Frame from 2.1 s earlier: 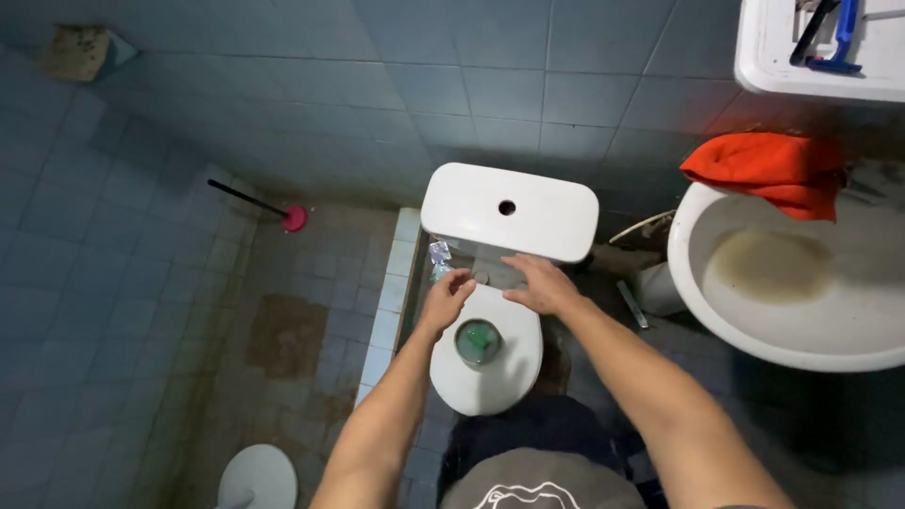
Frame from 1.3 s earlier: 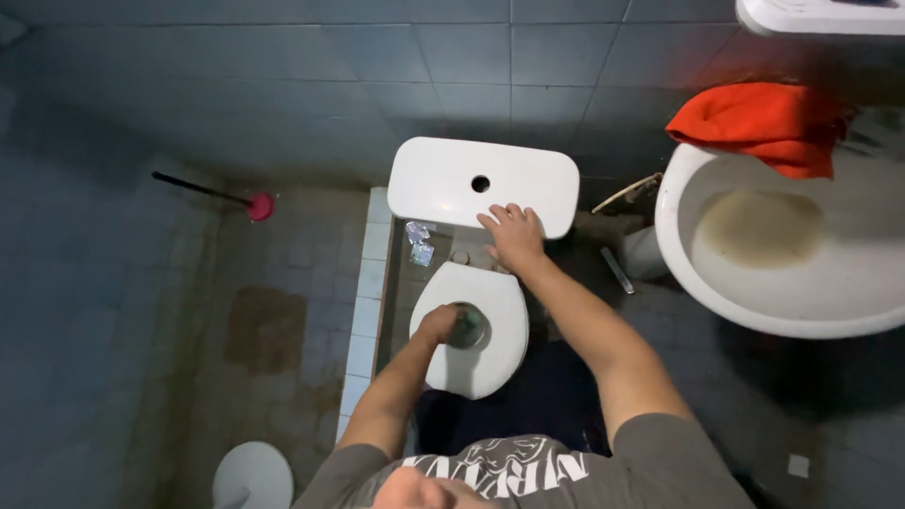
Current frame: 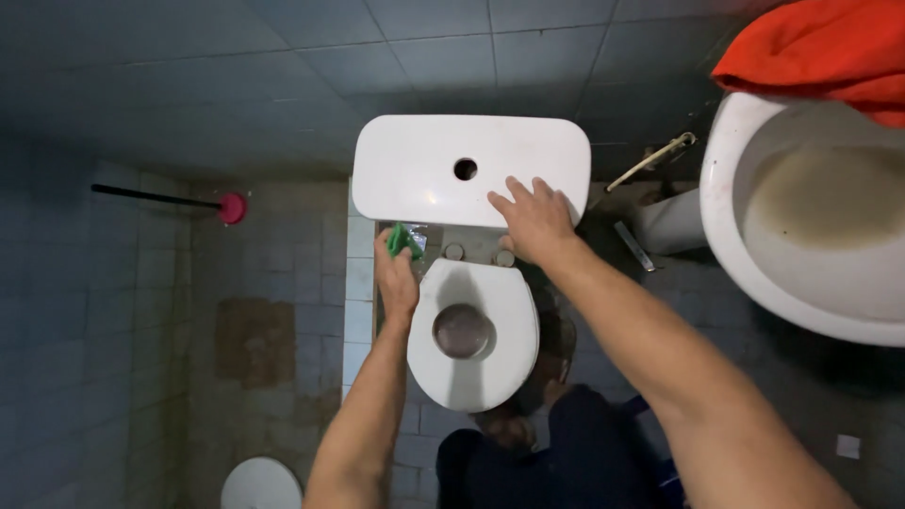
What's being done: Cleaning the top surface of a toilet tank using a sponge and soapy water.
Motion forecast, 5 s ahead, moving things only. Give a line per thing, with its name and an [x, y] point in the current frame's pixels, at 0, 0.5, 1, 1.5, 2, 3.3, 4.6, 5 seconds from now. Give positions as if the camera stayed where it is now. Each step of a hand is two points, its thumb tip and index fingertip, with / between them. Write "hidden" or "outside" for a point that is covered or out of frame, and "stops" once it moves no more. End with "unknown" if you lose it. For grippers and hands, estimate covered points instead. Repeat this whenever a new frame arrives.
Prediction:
green scouring sponge: [403, 242] [460, 188] [457, 185] [445, 160] [430, 171] [479, 336] [451, 305] [442, 310]
left hand: [404, 251]/[392, 231] [461, 204]/[456, 184] [460, 211]/[461, 190] [452, 188]/[452, 163] [429, 197]/[433, 177] [462, 336]/[475, 329] [438, 303]/[453, 288] [436, 309]/[443, 293]
right hand: [507, 247]/[493, 194] [506, 246]/[493, 188] [503, 243]/[496, 191] [503, 246]/[493, 191] [493, 255]/[483, 196] stops

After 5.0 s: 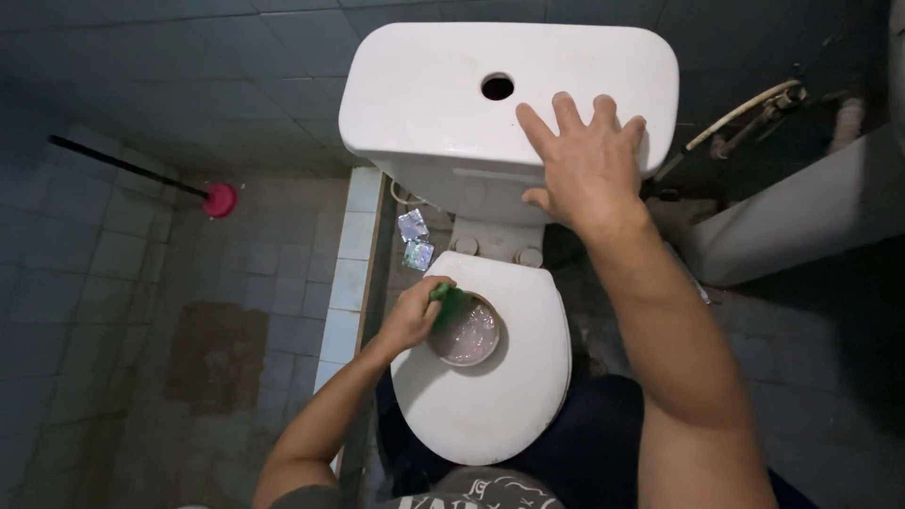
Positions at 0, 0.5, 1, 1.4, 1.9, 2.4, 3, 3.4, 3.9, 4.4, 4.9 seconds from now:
green scouring sponge: [445, 304] [449, 288] [403, 64] [396, 60] [418, 30] [475, 38] [444, 52] [439, 67] [406, 43] [411, 86] [438, 144]
left hand: [437, 302]/[449, 280] [455, 298]/[443, 293] [385, 60]/[385, 43] [396, 83]/[392, 51] [427, 59]/[416, 54] [472, 60]/[465, 29] [446, 65]/[434, 69] [442, 57]/[433, 57] [407, 49]/[414, 27] [419, 109]/[414, 79] [438, 157]/[427, 144]
right hand: [531, 204]/[525, 110] [526, 201]/[532, 106] [493, 142]/[521, 98] [483, 156]/[518, 85] [479, 164]/[514, 79] [478, 157]/[507, 71] [483, 146]/[515, 69] [483, 143]/[504, 69] [479, 138]/[503, 60] [480, 141]/[502, 61] [486, 137]/[508, 69]

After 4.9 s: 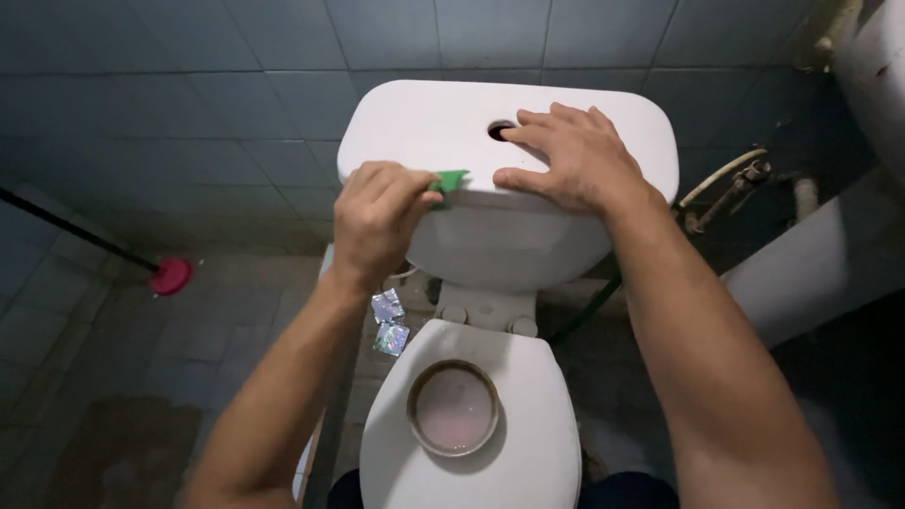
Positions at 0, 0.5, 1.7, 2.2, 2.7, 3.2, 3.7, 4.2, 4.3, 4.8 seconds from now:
green scouring sponge: [445, 184] hidden [487, 382] hidden hidden hidden [454, 371] [429, 169] [429, 179] [394, 178]
left hand: [445, 197]/[433, 184] [445, 417]/[471, 398] [500, 391]/[484, 383] [455, 428]/[472, 416] [471, 398]/[483, 386] unknown
right hand: [490, 186]/[509, 131] [493, 183]/[510, 133] [498, 193]/[502, 133] [488, 192]/[497, 143] [492, 192]/[497, 143] [490, 178]/[493, 132] [484, 182]/[488, 138] stops

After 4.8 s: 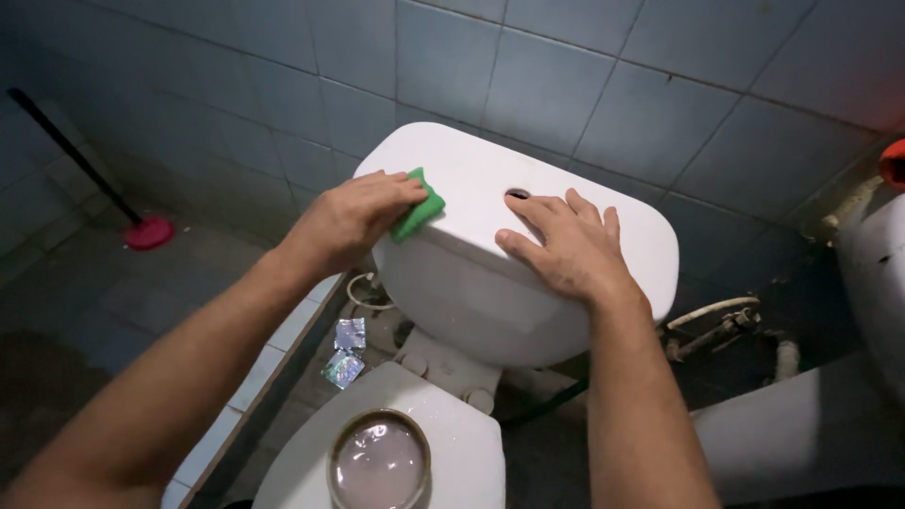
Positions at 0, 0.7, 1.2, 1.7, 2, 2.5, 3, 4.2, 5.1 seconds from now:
green scouring sponge: [419, 205] [433, 214] [408, 205] [484, 240] [397, 204] [426, 157] [456, 134] [528, 191] [477, 156]
left hand: [410, 213]/[427, 195] [430, 247]/[434, 210] [402, 233]/[412, 199] [470, 266]/[488, 224] [394, 233]/[411, 194] [428, 150]/[426, 148] [447, 143]/[447, 140] [510, 187]/[515, 185] [461, 158]/[462, 160]
right hand: [497, 238]/[512, 200] [510, 231]/[512, 199] [510, 234]/[513, 199] [505, 235]/[511, 194] [504, 235]/[513, 194] [504, 235]/[514, 196] [501, 240]/[513, 200] [481, 251]/[541, 167] [486, 254]/[564, 165]

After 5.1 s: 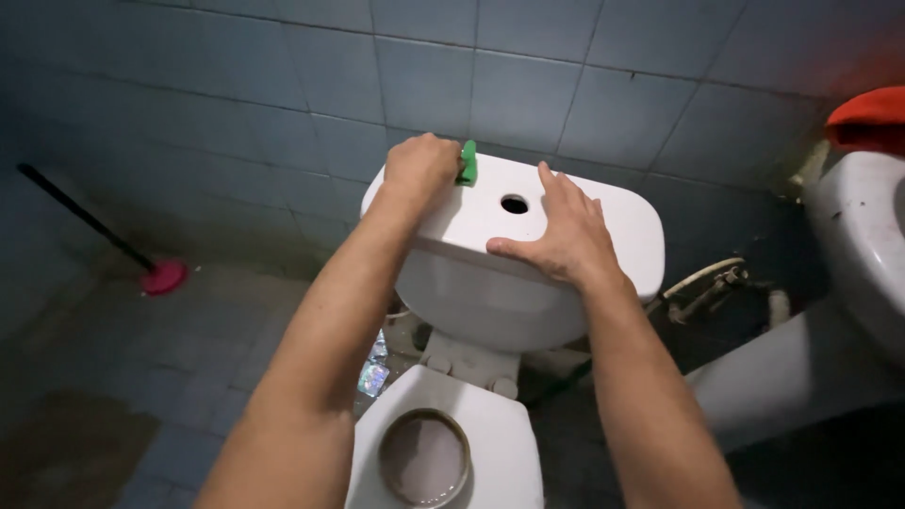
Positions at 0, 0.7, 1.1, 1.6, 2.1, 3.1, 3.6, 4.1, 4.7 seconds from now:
green scouring sponge: [465, 164] [449, 225] [505, 228] [556, 245] [522, 211] [443, 475] [423, 402] [407, 414] [416, 400]
left hand: [451, 168]/[451, 169] [435, 231]/[432, 227] [491, 237]/[503, 220] [525, 250]/[546, 236] [503, 209]/[505, 210] [419, 462]/[428, 449] [415, 415]/[438, 384] [405, 423]/[399, 402] [413, 419]/[404, 406]
right hand: [486, 255]/[546, 165] [519, 257]/[547, 216] [552, 265]/[580, 243] [574, 285]/[607, 260] [593, 298]/[632, 276] [473, 367]/[481, 338] [435, 402]/[430, 370] [430, 408]/[434, 402] [422, 409]/[418, 385]

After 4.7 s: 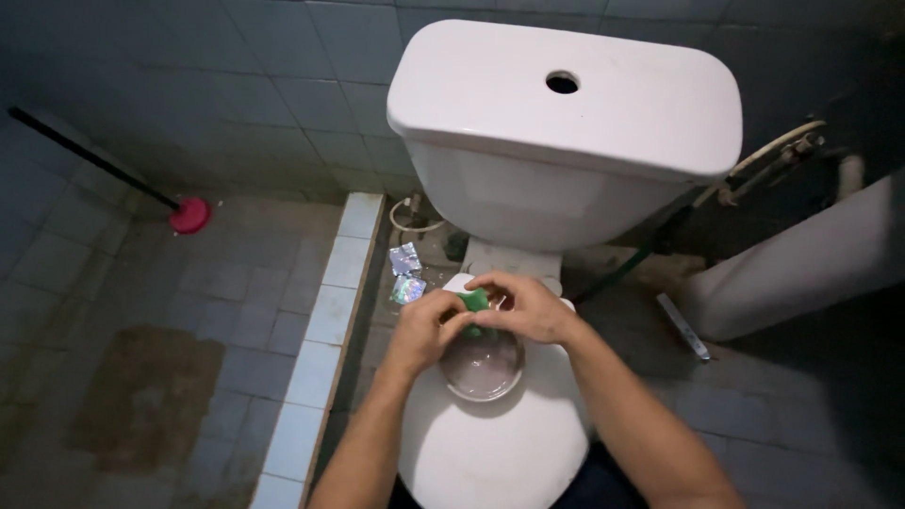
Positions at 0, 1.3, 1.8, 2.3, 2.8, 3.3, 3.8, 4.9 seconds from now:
green scouring sponge: [474, 304] [469, 334] [465, 326] [463, 325] [469, 334] [488, 354] [463, 321] [609, 65]
left hand: [472, 321]/[463, 311] [462, 336]/[469, 319] [450, 335]/[461, 318] [453, 320]/[451, 309] [469, 343]/[457, 329] [478, 360]/[479, 342] [474, 320]/[465, 314] [618, 100]/[607, 85]
right hand: [481, 311]/[473, 290] [476, 320]/[472, 327] [466, 336]/[464, 325] [463, 341]/[462, 327] [498, 347]/[480, 313] [507, 332]/[492, 309] [489, 341]/[479, 309] [635, 156]/[657, 127]

